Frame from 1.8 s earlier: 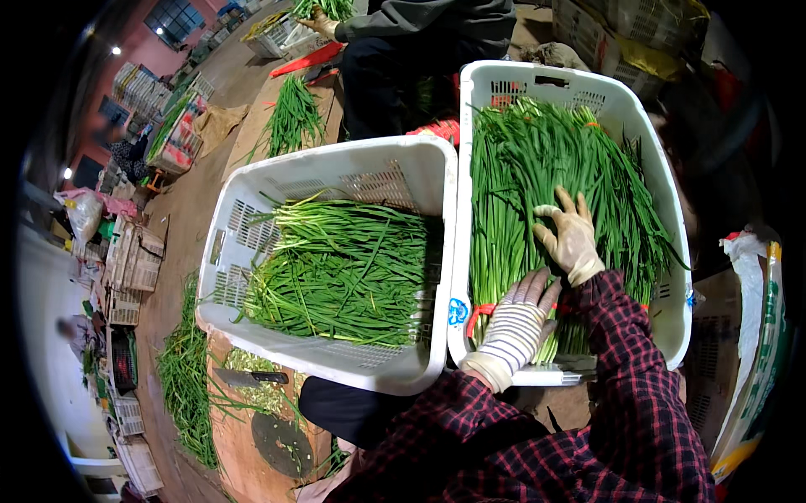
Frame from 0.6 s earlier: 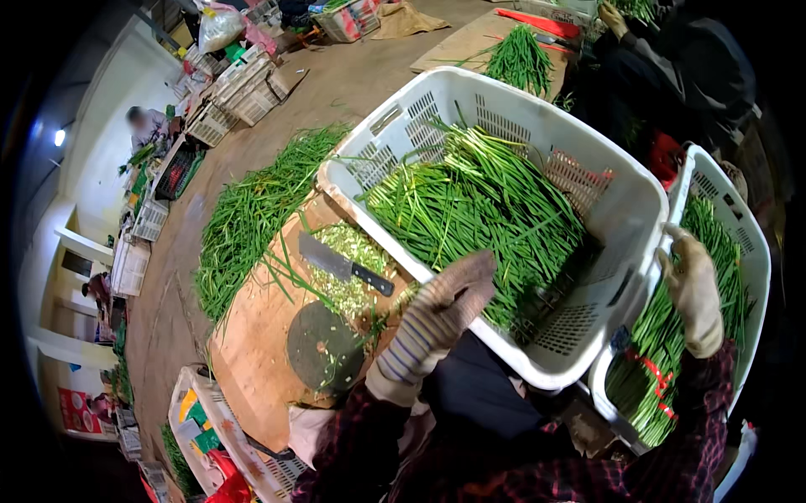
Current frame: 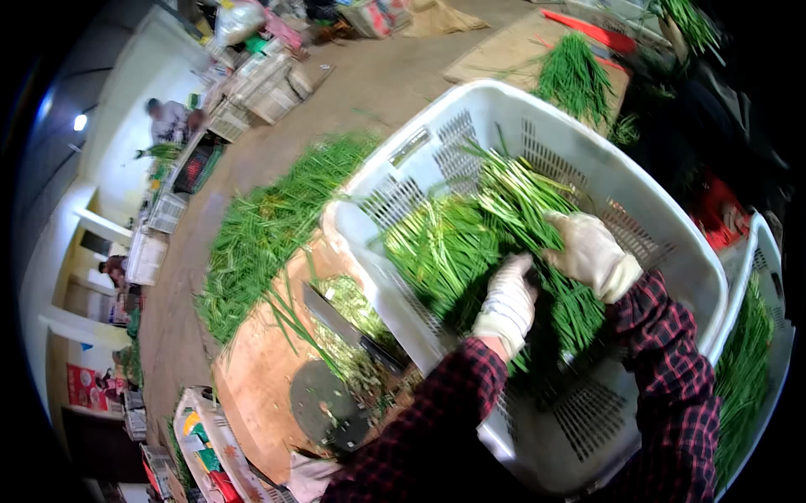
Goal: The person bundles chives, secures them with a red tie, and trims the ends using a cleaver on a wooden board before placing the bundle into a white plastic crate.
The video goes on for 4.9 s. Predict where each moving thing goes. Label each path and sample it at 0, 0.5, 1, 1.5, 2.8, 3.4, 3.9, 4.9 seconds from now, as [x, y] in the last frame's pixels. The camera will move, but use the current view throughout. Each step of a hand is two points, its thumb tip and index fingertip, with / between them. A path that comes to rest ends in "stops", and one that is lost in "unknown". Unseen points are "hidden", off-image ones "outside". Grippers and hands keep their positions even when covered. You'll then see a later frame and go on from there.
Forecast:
bunch of green chives: [544, 245] [518, 227] [525, 230] [528, 223] [524, 245] [577, 259] [587, 256] [610, 379]
left hand: [527, 265]/[530, 256] [499, 232]/[497, 235] [508, 241]/[490, 235] [514, 230]/[496, 235] [540, 234]/[511, 225] [570, 234]/[559, 233] [604, 265]/[563, 223] [601, 414]/[574, 315]
right hand: [541, 258]/[545, 222] [545, 229]/[558, 208] [541, 219]/[548, 210] [516, 179]/[531, 162] [506, 192]/[517, 179] [568, 257]/[565, 199] [566, 253]/[563, 200] [641, 381]/[657, 360]

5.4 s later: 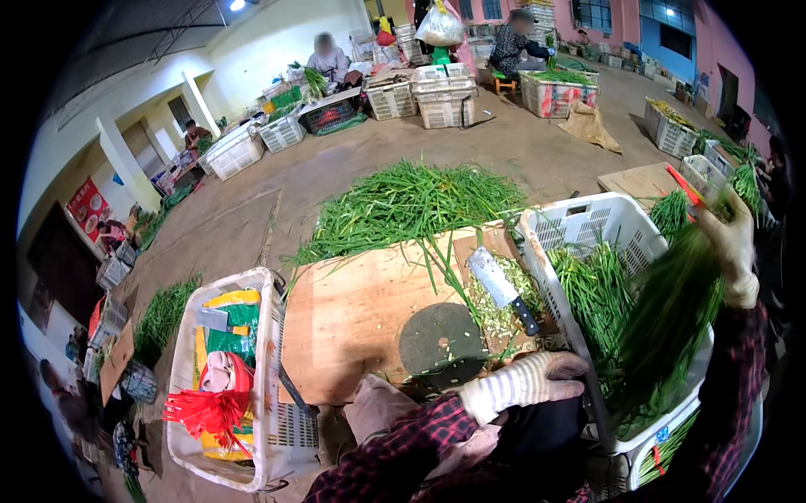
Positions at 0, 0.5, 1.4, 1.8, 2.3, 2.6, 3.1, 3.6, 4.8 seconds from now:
bunch of green chives: [667, 308] [420, 248] [415, 345] [412, 399] [415, 405] [417, 405] [416, 343] [329, 251] [417, 277]
left hand: [574, 388]/[579, 361] [374, 302]/[430, 295] [382, 403]/[409, 405] [360, 492]/[368, 461] [380, 427]/[355, 387] [389, 373]/[391, 379] [410, 375]/[396, 339] [337, 234]/[330, 202] [419, 316]/[423, 280]
right hand: [701, 210]/[703, 199] [395, 355]/[389, 346] [467, 380]/[460, 381] [450, 390]/[425, 387] [450, 410]/[436, 401] [455, 397]/[436, 394] [412, 357]/[400, 340] [333, 226]/[312, 204] [404, 287]/[408, 253]

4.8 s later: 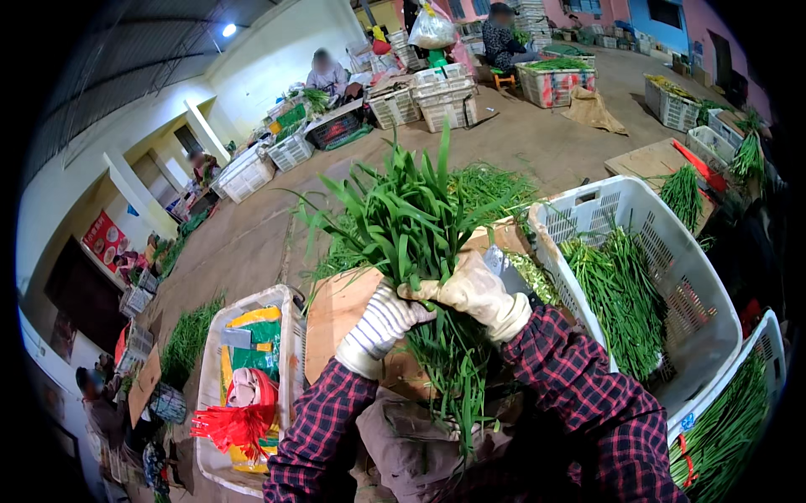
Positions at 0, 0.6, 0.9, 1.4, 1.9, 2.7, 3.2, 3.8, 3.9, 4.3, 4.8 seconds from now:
bunch of green chives: [426, 283] [426, 281] [421, 277] [438, 281] [397, 292] [360, 294] [321, 291] [307, 324] [298, 331] [255, 303] [311, 298]
left hand: [432, 321]/[432, 286] [430, 333]/[432, 294] [420, 306]/[440, 292] [446, 300]/[451, 280] [356, 237]/[364, 233] [317, 217]/[328, 217] [208, 206]/[220, 208] [189, 195]/[195, 206] [203, 208]/[207, 220] [165, 250]/[174, 242] [199, 237]/[210, 238]
right hand: [411, 294]/[414, 260] [403, 295]/[403, 254] [406, 300]/[403, 233] [408, 295]/[413, 240] [531, 323]/[536, 300] [458, 365]/[467, 363] [484, 417]/[487, 411] [434, 385]/[410, 361] [445, 394]/[421, 384] [494, 420]/[487, 410] [435, 315]/[422, 309]

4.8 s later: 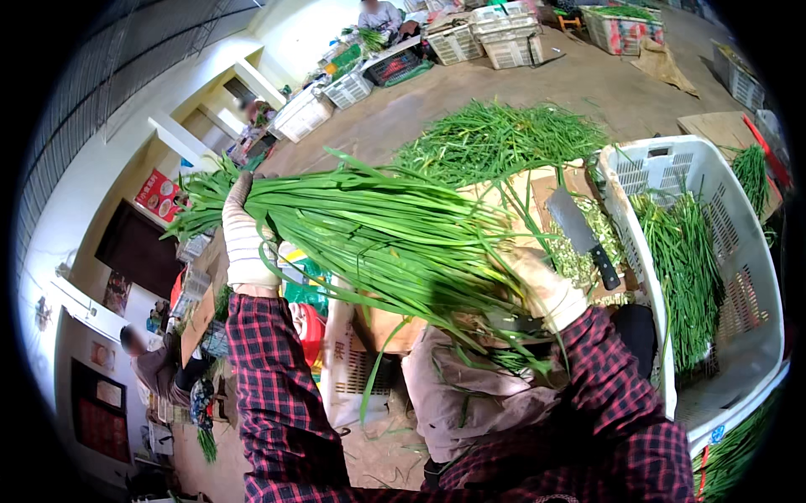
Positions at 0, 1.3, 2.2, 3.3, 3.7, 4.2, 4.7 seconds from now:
bunch of green chives: [359, 229] [351, 249] [358, 261] [310, 269] [295, 287] [325, 247] [290, 257]
left hand: [240, 172]/[252, 172] [240, 167]/[252, 171] [260, 172]/[269, 178] [220, 197]/[228, 199] [206, 208]/[215, 211] [215, 188]/[230, 186] [195, 193]/[205, 196]
right hand: [493, 254]/[479, 246] [506, 315]/[487, 289] [500, 334]/[477, 325] [427, 295]/[424, 298] [485, 349]/[491, 346] [471, 283]/[469, 278] [505, 336]/[502, 331]

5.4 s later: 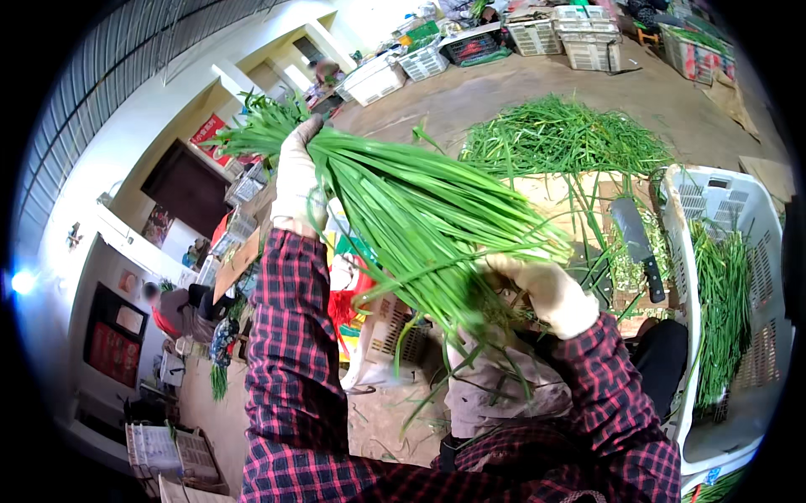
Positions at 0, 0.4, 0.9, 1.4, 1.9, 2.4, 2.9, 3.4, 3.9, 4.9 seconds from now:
bunch of green chives: [403, 201] [383, 191] [382, 175] [392, 165] [402, 154] [402, 164] [441, 154] [437, 190] [447, 154] [423, 151]
left hand: [305, 118]/[311, 121] [282, 110]/[292, 110] [286, 95]/[298, 94] [274, 102]/[292, 98] [328, 58]/[347, 57] [324, 69]/[339, 76] [349, 58]/[361, 62] [351, 78]/[359, 81] [328, 67]/[342, 68] [296, 79]/[317, 81]
right hand: [497, 264]/[482, 272] [579, 366]/[592, 328] [569, 353]/[565, 350] [555, 366]/[565, 330] [514, 239]/[508, 240] [523, 358]/[543, 309] [525, 253]/[513, 239] [557, 341]/[553, 339] [516, 312]/[511, 284] [513, 296]/[490, 264]

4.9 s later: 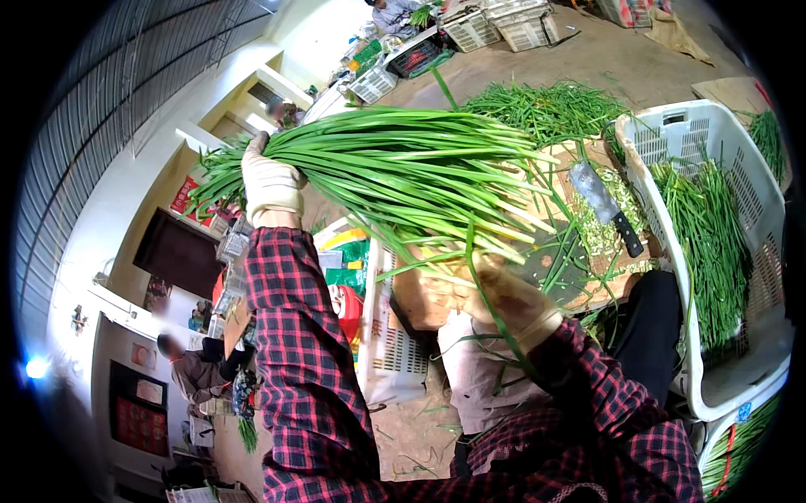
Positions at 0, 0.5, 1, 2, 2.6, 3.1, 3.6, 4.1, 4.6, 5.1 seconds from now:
bunch of green chives: [384, 170] [366, 165] [404, 172] [441, 185] [415, 192] [404, 197] [370, 217] [379, 225] [366, 239] [371, 243]
left hand: [258, 135]/[277, 132] [268, 124]/[284, 123] [302, 115]/[318, 117] [356, 123]/[361, 121] [319, 136]/[331, 136] [303, 140]/[314, 140] [275, 164]/[287, 163] [263, 180]/[272, 178] [252, 198]/[264, 198] [261, 200]/[275, 201]
right hand: [478, 281]/[453, 257] [574, 320]/[581, 291] [521, 243]/[528, 234] [598, 301]/[600, 300] [511, 255]/[508, 232] [493, 290]/[495, 283] [535, 301]/[540, 266] [527, 280]/[534, 256] [520, 288]/[519, 277] [566, 310]/[566, 313]

